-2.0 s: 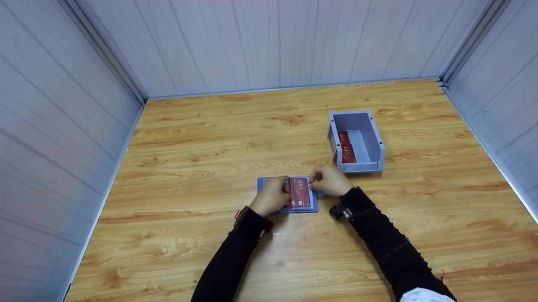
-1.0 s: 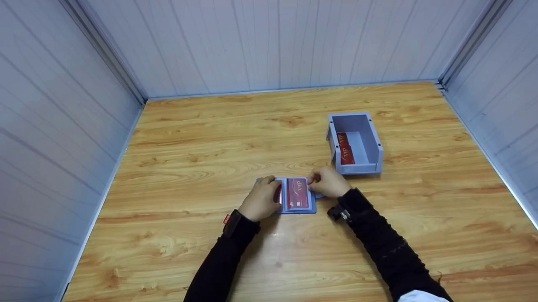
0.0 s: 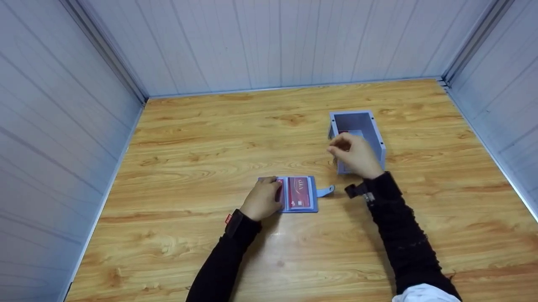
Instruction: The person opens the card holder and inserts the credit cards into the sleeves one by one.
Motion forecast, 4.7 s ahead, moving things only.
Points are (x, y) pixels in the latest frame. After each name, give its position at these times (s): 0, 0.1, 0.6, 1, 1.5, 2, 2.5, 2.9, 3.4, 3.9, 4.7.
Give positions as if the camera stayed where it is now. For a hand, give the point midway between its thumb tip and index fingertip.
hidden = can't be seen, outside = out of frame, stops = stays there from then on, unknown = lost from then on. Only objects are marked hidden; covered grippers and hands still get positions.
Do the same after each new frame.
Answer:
red VIP card: (348, 154) (348, 154) (348, 154) (348, 154) (346, 151) (346, 151) (347, 150) (350, 150) (352, 140) (352, 135) (323, 152)
right hand: (325, 147) (332, 140) (347, 132) (347, 147) (347, 152) (348, 151) (348, 150) (353, 146) (355, 134) (357, 129) (328, 148)

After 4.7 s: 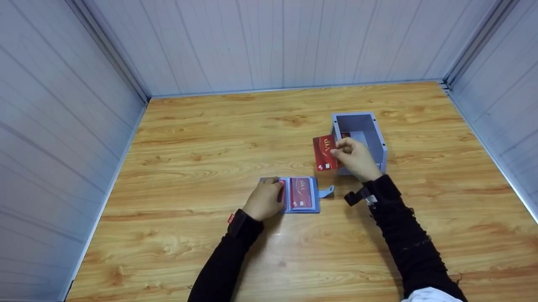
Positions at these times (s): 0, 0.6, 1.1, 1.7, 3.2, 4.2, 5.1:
red VIP card: (326, 153) (315, 171) (316, 171) (321, 168) (322, 167) (316, 169) (299, 186)
left hand: (280, 192) (280, 192) (281, 192) (300, 192) (302, 196) (266, 189) (267, 189)
right hand: (330, 149) (319, 167) (321, 168) (325, 165) (326, 164) (321, 167) (303, 181)

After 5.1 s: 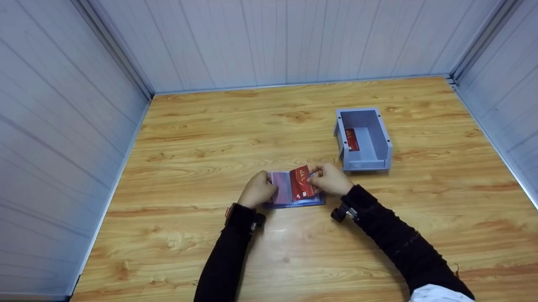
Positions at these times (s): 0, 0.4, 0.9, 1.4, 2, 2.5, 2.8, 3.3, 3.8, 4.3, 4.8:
red VIP card: (303, 183) (302, 186) (298, 185) (295, 186) (290, 186) (285, 186) stops
left hand: (270, 185) (270, 184) (270, 184) (271, 183) (272, 183) (274, 182) (274, 182) (274, 184) (268, 186) (269, 185) (281, 186)
right hand: (306, 177) (304, 181) (301, 180) (298, 178) (293, 176) (290, 175) (289, 175) (292, 177) (300, 180) (301, 180) (303, 176)

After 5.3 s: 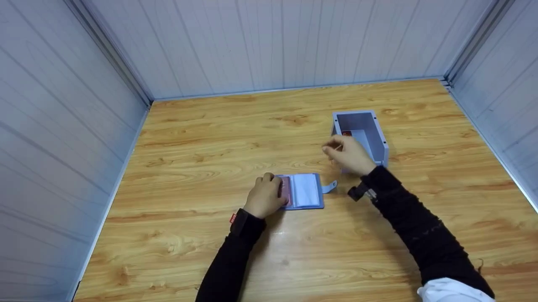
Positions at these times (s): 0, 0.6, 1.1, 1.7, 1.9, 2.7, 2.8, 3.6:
red VIP card: (347, 134) (347, 134) (348, 141) (345, 137) (344, 137) (347, 139) (347, 138) (348, 122)
right hand: (320, 147) (345, 125) (349, 139) (348, 140) (347, 140) (351, 138) (351, 138) (354, 119)

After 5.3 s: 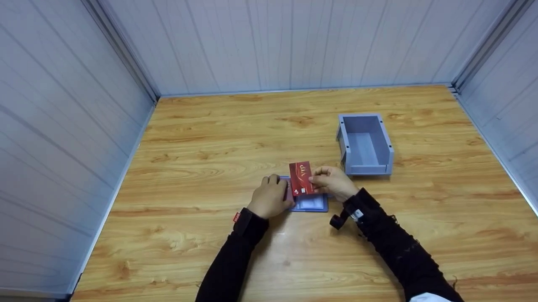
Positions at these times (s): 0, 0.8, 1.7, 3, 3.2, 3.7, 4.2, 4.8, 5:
red VIP card: (301, 179) (301, 181) (295, 181) (291, 191) (292, 191) (290, 186) (291, 188) (295, 191) (296, 192)
left hand: (287, 193) (287, 172) (286, 175) (282, 180) (284, 180) (280, 176) (280, 179) (285, 182) (285, 182)
right hand: (307, 177) (308, 181) (311, 181) (314, 188) stops

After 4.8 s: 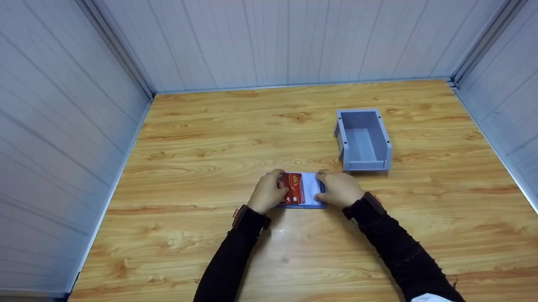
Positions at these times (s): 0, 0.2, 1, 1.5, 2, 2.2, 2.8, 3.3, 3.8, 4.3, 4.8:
red VIP card: (293, 188) (294, 188) (299, 188) (303, 188) (306, 188) stops
left hand: (282, 179) (283, 179) (287, 182) (291, 185) (294, 182) (295, 182) (297, 182) (299, 184) (274, 171) (267, 180) (269, 184)

